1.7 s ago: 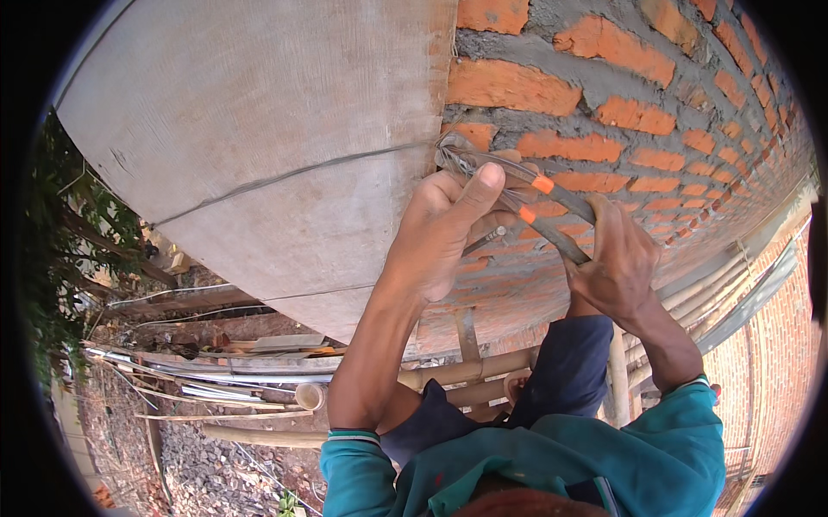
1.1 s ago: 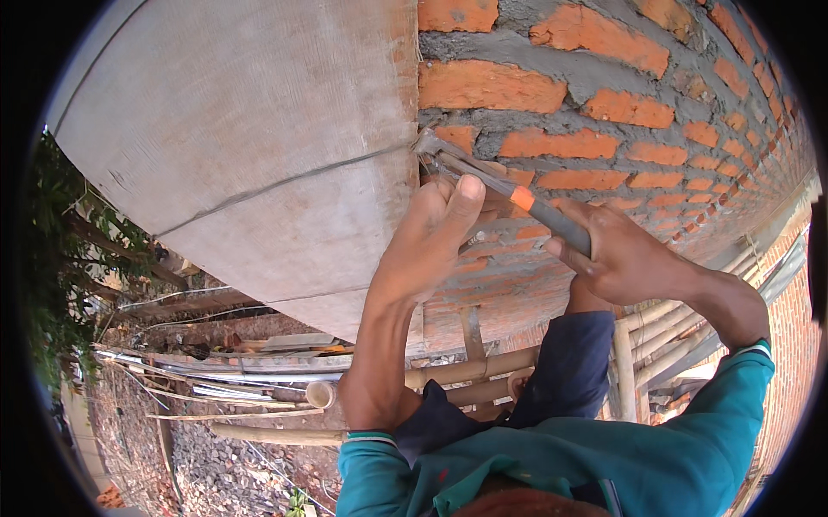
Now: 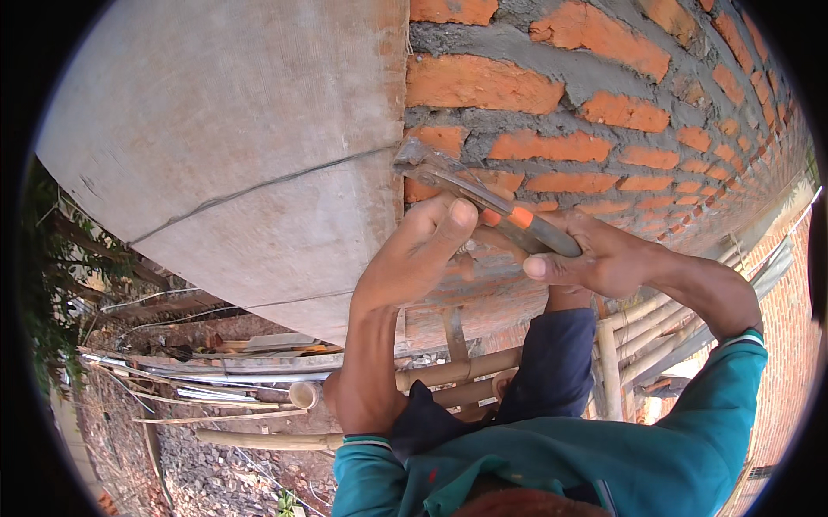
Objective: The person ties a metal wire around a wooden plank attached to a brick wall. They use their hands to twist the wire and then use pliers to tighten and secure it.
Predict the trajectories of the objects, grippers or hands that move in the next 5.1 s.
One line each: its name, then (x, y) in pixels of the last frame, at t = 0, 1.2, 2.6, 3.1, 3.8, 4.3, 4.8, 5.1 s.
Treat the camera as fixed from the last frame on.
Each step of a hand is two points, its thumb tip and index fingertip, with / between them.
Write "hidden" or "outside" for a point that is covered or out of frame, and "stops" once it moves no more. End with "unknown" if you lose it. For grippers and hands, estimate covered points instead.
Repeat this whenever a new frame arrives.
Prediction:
pincer pliers with orange and black handles: (489, 202) (485, 207) (487, 210) (462, 235) (467, 230) (490, 214) (498, 209) (504, 208)
left hand: (476, 205)/(495, 213) (446, 168)/(470, 183) (474, 194)/(478, 231) (447, 201)/(412, 244) (440, 176)/(436, 150) (429, 189)/(414, 172) (440, 188)/(420, 171) (445, 195)/(427, 173)
right hand: (526, 271)/(518, 255) (509, 260)/(532, 208) (513, 282)/(529, 292) (444, 285)/(447, 279) (478, 289)/(463, 273) (538, 273)/(509, 235) (551, 276)/(521, 218) (556, 280)/(521, 219)

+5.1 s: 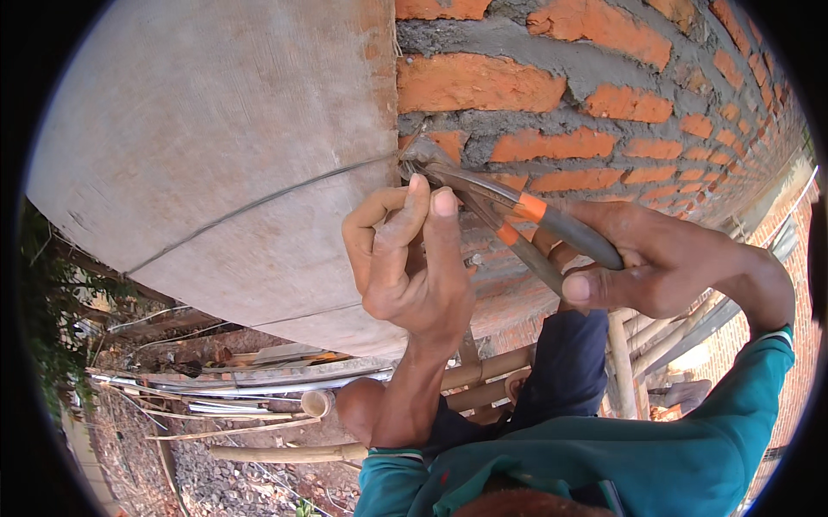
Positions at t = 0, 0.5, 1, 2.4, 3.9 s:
pincer pliers with orange and black handles: (510, 215) (483, 229) (501, 212) (506, 200) (509, 221)
left hand: (447, 204)/(426, 182) (436, 202)/(416, 181) (438, 199)/(421, 184) (480, 186)/(489, 181) (438, 186)/(463, 191)
right hand: (569, 290)/(527, 224) (510, 283)/(506, 290) (528, 270)/(513, 262) (534, 266)/(540, 197) (548, 256)/(492, 258)

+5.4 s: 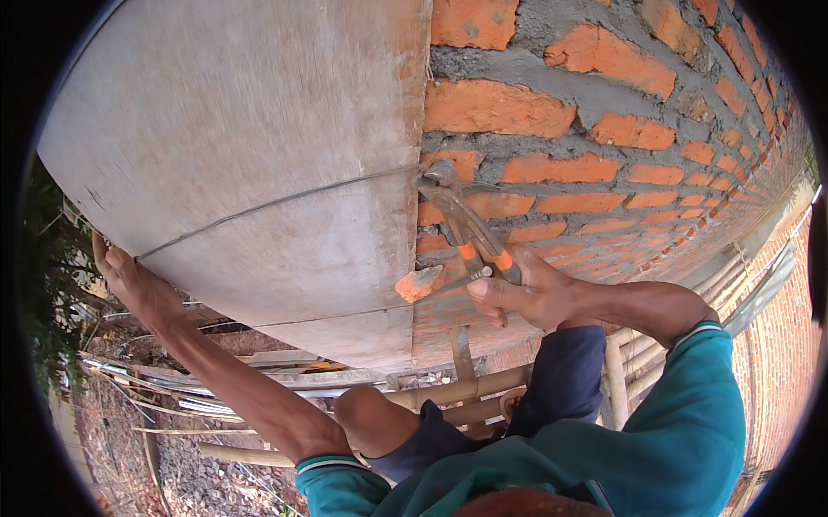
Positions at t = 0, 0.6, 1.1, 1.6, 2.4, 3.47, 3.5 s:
pincer pliers with orange and black handles: (475, 239) (486, 235) (534, 194) (555, 142) (533, 112) (524, 232) (522, 235)
metal tie wire: (291, 198) (298, 192) (304, 180) (302, 176) (294, 190) stops
left hand: (112, 241)/(101, 233) (136, 242)/(133, 210) (141, 226)/(132, 200) (140, 222)/(126, 202) (137, 227)/(129, 203) (138, 235)/(130, 208) (138, 237)/(130, 210)
right hand: (471, 280)/(457, 275) (490, 287)/(485, 260) (566, 230)/(583, 216) (606, 155)/(607, 120) (594, 119)/(572, 71) (544, 308)/(549, 295) (536, 306)/(542, 301)

